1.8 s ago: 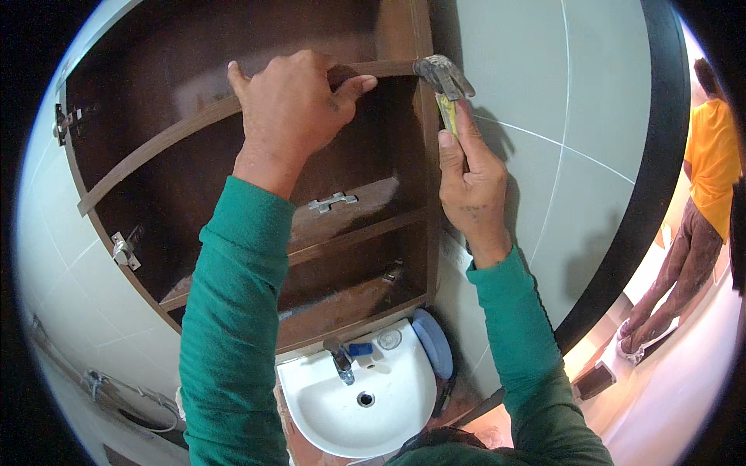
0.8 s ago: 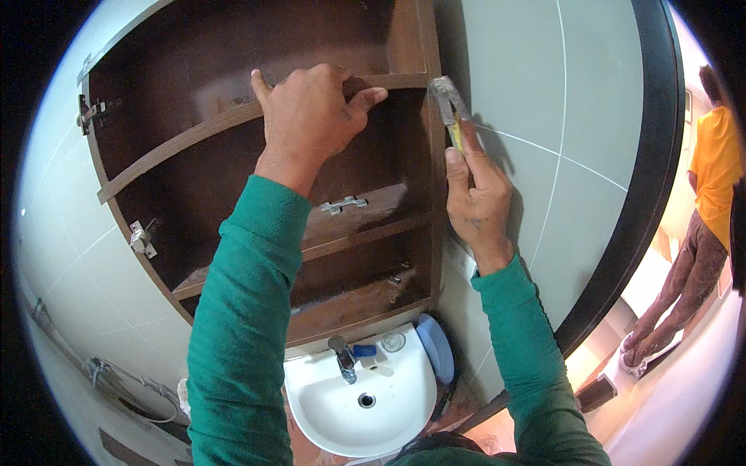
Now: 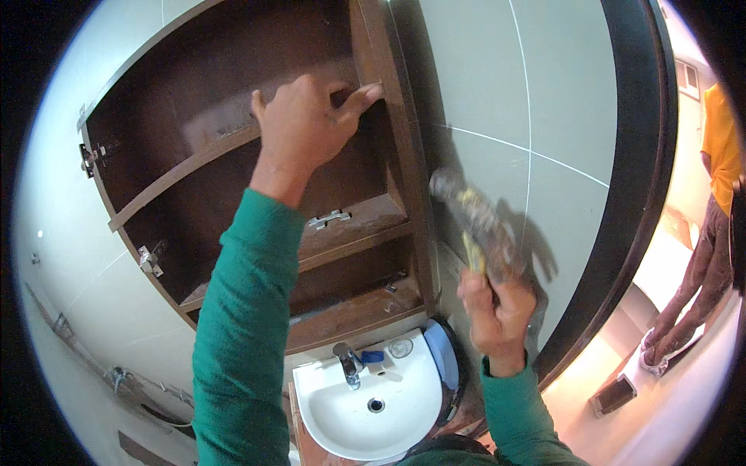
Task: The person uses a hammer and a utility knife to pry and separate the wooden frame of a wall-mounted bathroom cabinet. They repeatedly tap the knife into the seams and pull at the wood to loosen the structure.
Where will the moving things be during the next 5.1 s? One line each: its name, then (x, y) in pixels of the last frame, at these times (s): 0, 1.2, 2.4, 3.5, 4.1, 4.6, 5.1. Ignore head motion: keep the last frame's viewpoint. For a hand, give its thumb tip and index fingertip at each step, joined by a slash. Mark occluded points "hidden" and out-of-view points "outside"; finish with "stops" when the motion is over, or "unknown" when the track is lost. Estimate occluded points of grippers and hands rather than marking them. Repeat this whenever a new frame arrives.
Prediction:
claw hammer with yellow and black handle: (476, 254) (499, 288) (481, 361) (550, 413) (554, 418) (520, 428) (489, 443)
left hand: (373, 95)/(341, 95) (394, 118)/(374, 113) (141, 212)/(120, 232) (261, 127)/(244, 106) (361, 85)/(351, 79) unknown
right hand: (465, 275)/(472, 235) (473, 320)/(467, 289) (502, 333)/(510, 292) (542, 412)/(561, 384) (539, 417)/(542, 407) (515, 437)/(512, 418) (489, 453)/(489, 439)

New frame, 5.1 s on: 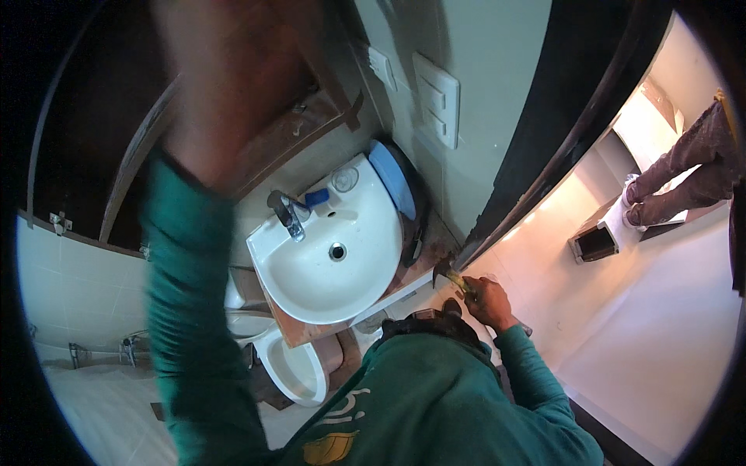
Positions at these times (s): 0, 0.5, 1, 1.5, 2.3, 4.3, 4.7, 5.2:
claw hammer with yellow and black handle: (464, 285) (469, 300) (445, 274) (431, 245) (427, 256) stops
black utility knife: (415, 245) (399, 268) (382, 293) (357, 296) outside hidden hidden hidden
right hand: (466, 298)/(463, 280) (480, 309)/(475, 302) (451, 292)/(452, 274) (435, 265)/(436, 244) outside unknown

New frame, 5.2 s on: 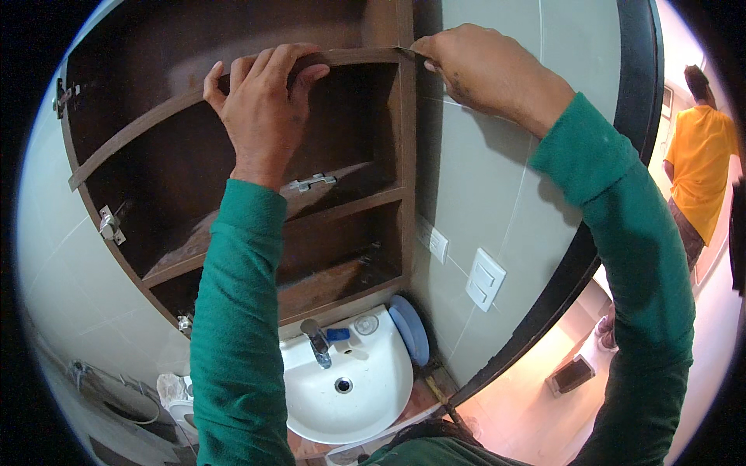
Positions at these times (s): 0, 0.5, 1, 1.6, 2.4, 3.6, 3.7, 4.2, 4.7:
black utility knife: (417, 55) (414, 38) (411, 48) (411, 42) (411, 51) (513, 75) (519, 76) (413, 41) (406, 49)
left hand: (321, 67)/(309, 52) (320, 65)/(305, 53) (320, 67)/(305, 54) (317, 69)/(303, 52) (316, 72)/(299, 53) (407, 141)/(406, 121) (400, 103)/(394, 80) (375, 69)/(337, 57) (378, 66)/(339, 56)
right hand: (453, 74)/(433, 57) (425, 36)/(435, 46) (420, 45)/(433, 53) (423, 47)/(423, 41) (437, 40)/(436, 41) outside outside (428, 39)/(436, 44) (421, 48)/(434, 56)

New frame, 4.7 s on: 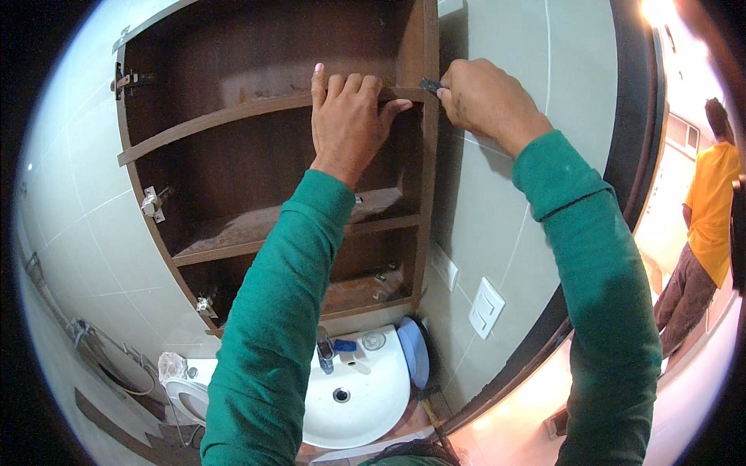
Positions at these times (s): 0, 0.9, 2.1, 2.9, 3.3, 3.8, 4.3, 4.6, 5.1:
black utility knife: (434, 87) (524, 106) (564, 88) (527, 102) (529, 96) (537, 117) (525, 192) (502, 263) (406, 377)
left hand: (407, 102)/(374, 88) (418, 89)/(413, 86) (408, 106)/(397, 91) (412, 102)/(398, 82) (387, 92)/(395, 49) (418, 211)/(426, 178) (406, 255)/(422, 236) (431, 383)/(435, 376) (414, 396)/(405, 379)
right hand: (446, 88)/(458, 95) (473, 6)/(481, 28) outside outside/(495, 9) outside/(498, 6) outside (526, 98)/(501, 109) (501, 244)/(489, 196) (405, 368)/(397, 359)

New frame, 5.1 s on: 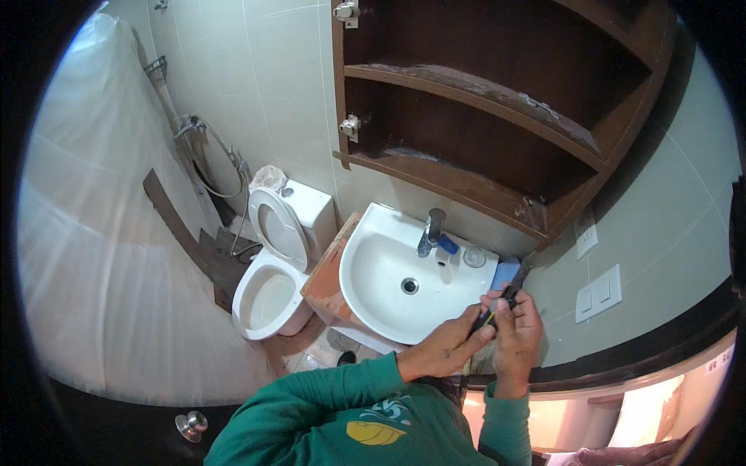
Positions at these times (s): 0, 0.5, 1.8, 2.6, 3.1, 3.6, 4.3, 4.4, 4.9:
black utility knife: (494, 308) (364, 269) (285, 136) (277, 176) (277, 190) (280, 180) (305, 68) (307, 78) (299, 56)
metal cabinet hinge: (346, 13) (346, 13) (346, 13) (345, 14) (342, 12) (334, 13) (342, 17) (349, 19) (361, 20)
left hand: (486, 330)/(487, 311) (369, 273)/(372, 266) (311, 132)/(307, 133) (275, 178)/(292, 182) (277, 192)/(291, 196) (274, 181)/(296, 183) (287, 74)/(331, 71) (289, 82)/(331, 79) (280, 57)/(318, 54)
right hand: (503, 297)/(500, 286) (475, 343)/(494, 327) (507, 262)/(515, 260) (354, 27)/(396, 17) (360, 22)/(388, 24) (363, 26)/(388, 31) (366, 14)/(399, 26) (367, 14)/(397, 30) (378, 13)/(404, 37)

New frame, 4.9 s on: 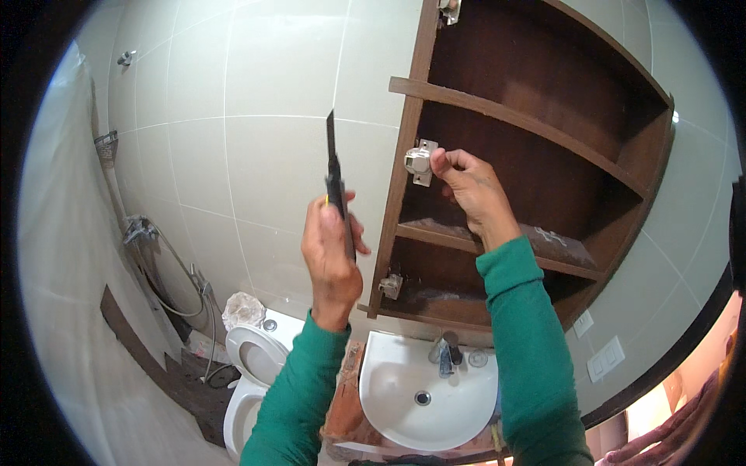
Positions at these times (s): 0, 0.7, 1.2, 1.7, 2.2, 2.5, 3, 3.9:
claw hammer with yellow and black handle: (497, 438) (497, 438) (497, 438) (485, 433) (504, 424) (518, 417) (531, 404) (523, 406)
black utility knife: (338, 200) (367, 193) (302, 267) (402, 215) (412, 180) (422, 164) (429, 154) (428, 152)
left hand: (324, 205)/(351, 194) (350, 191)/(379, 192) (295, 266)/(313, 243) (420, 229)/(409, 216) (416, 195)/(403, 168) (428, 179)/(413, 152) (435, 172)/(419, 147) (437, 169)/(418, 144)
right hand: (430, 150)/(433, 171) (434, 144)/(422, 145) (527, 376)/(516, 376) (475, 443)/(484, 433) (500, 433)/(510, 423) (499, 431)/(518, 418) (512, 418)/(520, 412) (519, 419)/(515, 419)

